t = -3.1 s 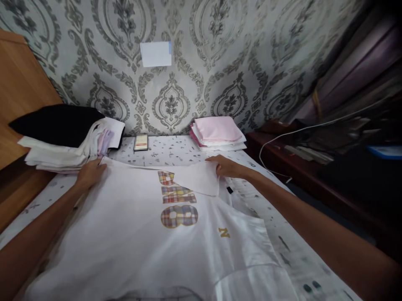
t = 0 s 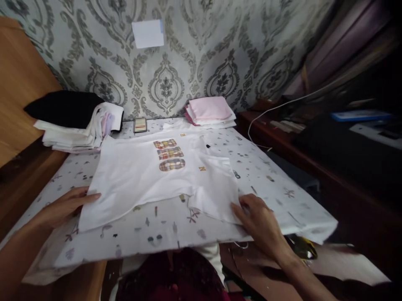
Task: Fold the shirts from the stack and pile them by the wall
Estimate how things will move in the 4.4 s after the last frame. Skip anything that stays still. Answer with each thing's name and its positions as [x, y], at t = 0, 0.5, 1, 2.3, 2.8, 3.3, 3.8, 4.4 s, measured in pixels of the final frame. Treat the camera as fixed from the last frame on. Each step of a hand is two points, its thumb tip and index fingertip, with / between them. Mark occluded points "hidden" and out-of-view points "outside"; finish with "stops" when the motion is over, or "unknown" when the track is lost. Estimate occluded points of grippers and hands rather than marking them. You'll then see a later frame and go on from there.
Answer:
white T-shirt with plaid lettering: [160, 170] [160, 176] [160, 184] [168, 181] [166, 180] [164, 178] [163, 176] [161, 178]
right hand: [232, 202]/[241, 210] [255, 213]/[259, 218] [250, 214]/[253, 225] [217, 154]/[214, 155] [182, 145]/[182, 140] [181, 146]/[181, 140] [175, 150]/[174, 146] [108, 237]/[103, 225]

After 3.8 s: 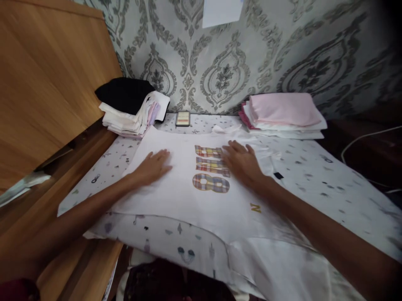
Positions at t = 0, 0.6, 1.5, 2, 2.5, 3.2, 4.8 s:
white T-shirt with plaid lettering: [201, 180] [201, 182] [202, 180] [208, 181] [206, 188] [209, 184] [210, 169]
left hand: [169, 164]/[168, 153] [140, 171]/[140, 158] [174, 188]/[178, 172] [209, 207]/[216, 185] [243, 282]/[247, 271] [267, 235]/[263, 228] [193, 123]/[180, 112]
right hand: [223, 154]/[221, 149] [140, 228]/[137, 213] [195, 214]/[188, 195] [270, 272]/[248, 239] outside/[288, 300] [297, 273]/[275, 242] [245, 162]/[210, 173]

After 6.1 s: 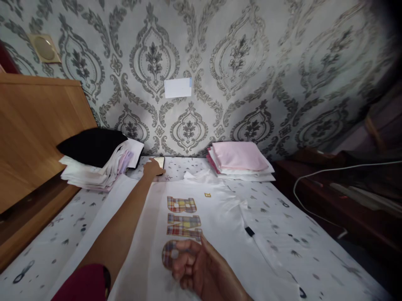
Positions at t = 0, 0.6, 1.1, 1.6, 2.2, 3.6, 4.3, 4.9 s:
white T-shirt with plaid lettering: [176, 234] [176, 234] [176, 234] [176, 234] [176, 234] [174, 242] [172, 265] [172, 271]
smartphone: [158, 164] [183, 182] [185, 184] [186, 182] [153, 163] [147, 162] stops
left hand: [165, 171]/[151, 157] [176, 202]/[170, 176] [178, 204]/[173, 184] [179, 202]/[174, 184] [155, 174]/[148, 166] [132, 182]/[136, 182] [113, 197]/[118, 201] [105, 206]/[110, 204]
right hand: [199, 231]/[177, 245] [202, 177]/[184, 175] [205, 180]/[190, 179] [205, 178]/[191, 178] [203, 181]/[188, 179] [204, 169]/[201, 170] [237, 223]/[231, 220] [237, 243]/[229, 237]

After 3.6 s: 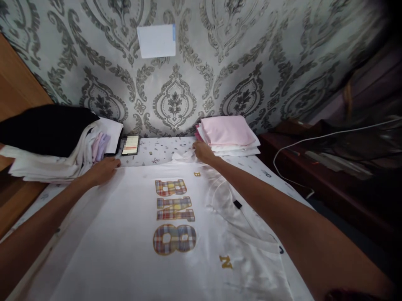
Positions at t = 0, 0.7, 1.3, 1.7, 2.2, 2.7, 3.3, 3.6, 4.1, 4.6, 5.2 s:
white T-shirt with plaid lettering: [165, 227] [164, 259] [165, 263] [162, 251] [160, 250] [162, 261] [166, 265] [166, 268] [162, 284] [159, 266] [154, 280]
left hand: [113, 170]/[118, 169] [88, 192]/[97, 194] [80, 203]/[88, 198] [106, 206]/[107, 188] [94, 194]/[99, 183] [139, 216]/[146, 207] [173, 218]/[172, 217] [168, 213]/[170, 211] [139, 292]/[153, 266] outside [47, 289]/[61, 274]
right hand: [192, 148]/[189, 149] [230, 202]/[223, 200] [230, 222]/[220, 215] [215, 184]/[210, 173] [207, 197]/[202, 182] [209, 229]/[200, 210] [208, 239]/[200, 218] [208, 240]/[199, 218] outside/[236, 275] outside [277, 297]/[273, 290]

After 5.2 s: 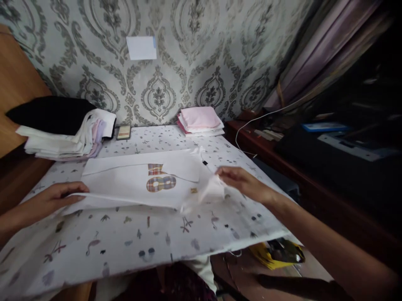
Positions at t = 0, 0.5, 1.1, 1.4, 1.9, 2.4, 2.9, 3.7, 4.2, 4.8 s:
white T-shirt with plaid lettering: [151, 180] [151, 176] [148, 175] [150, 175] [153, 174] stops
right hand: [213, 180]/[214, 183] [202, 160]/[202, 158] [202, 167]/[201, 164] [206, 171]/[208, 165] [217, 179]/[214, 170] [219, 176]/[212, 167] [221, 177]/[216, 164] [221, 176]/[214, 170] [199, 151]/[194, 144] [188, 158]/[186, 150]

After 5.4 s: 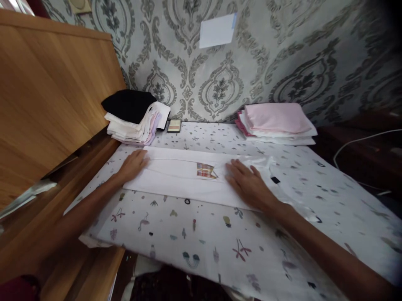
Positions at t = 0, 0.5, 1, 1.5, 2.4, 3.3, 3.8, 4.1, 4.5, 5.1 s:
white T-shirt with plaid lettering: [200, 176] [200, 175] [213, 176] [226, 178] [218, 179] [218, 178] [218, 178] [219, 179] [220, 179] [223, 178]
left hand: [148, 159]/[148, 154] [146, 153]/[142, 152] [170, 137]/[172, 131] [210, 154]/[212, 154] [180, 146]/[183, 146] [182, 145]/[182, 147] [179, 147]/[181, 148] [191, 172]/[192, 159] [189, 163]/[188, 153] [181, 163]/[176, 160]
right hand: [224, 175]/[221, 166] [134, 185]/[133, 184] [168, 178]/[169, 175] [205, 188]/[204, 184] [212, 156]/[212, 160] [210, 151]/[208, 151] [210, 154]/[208, 153] [198, 160]/[198, 150] [191, 173]/[193, 162] [210, 160]/[203, 154]

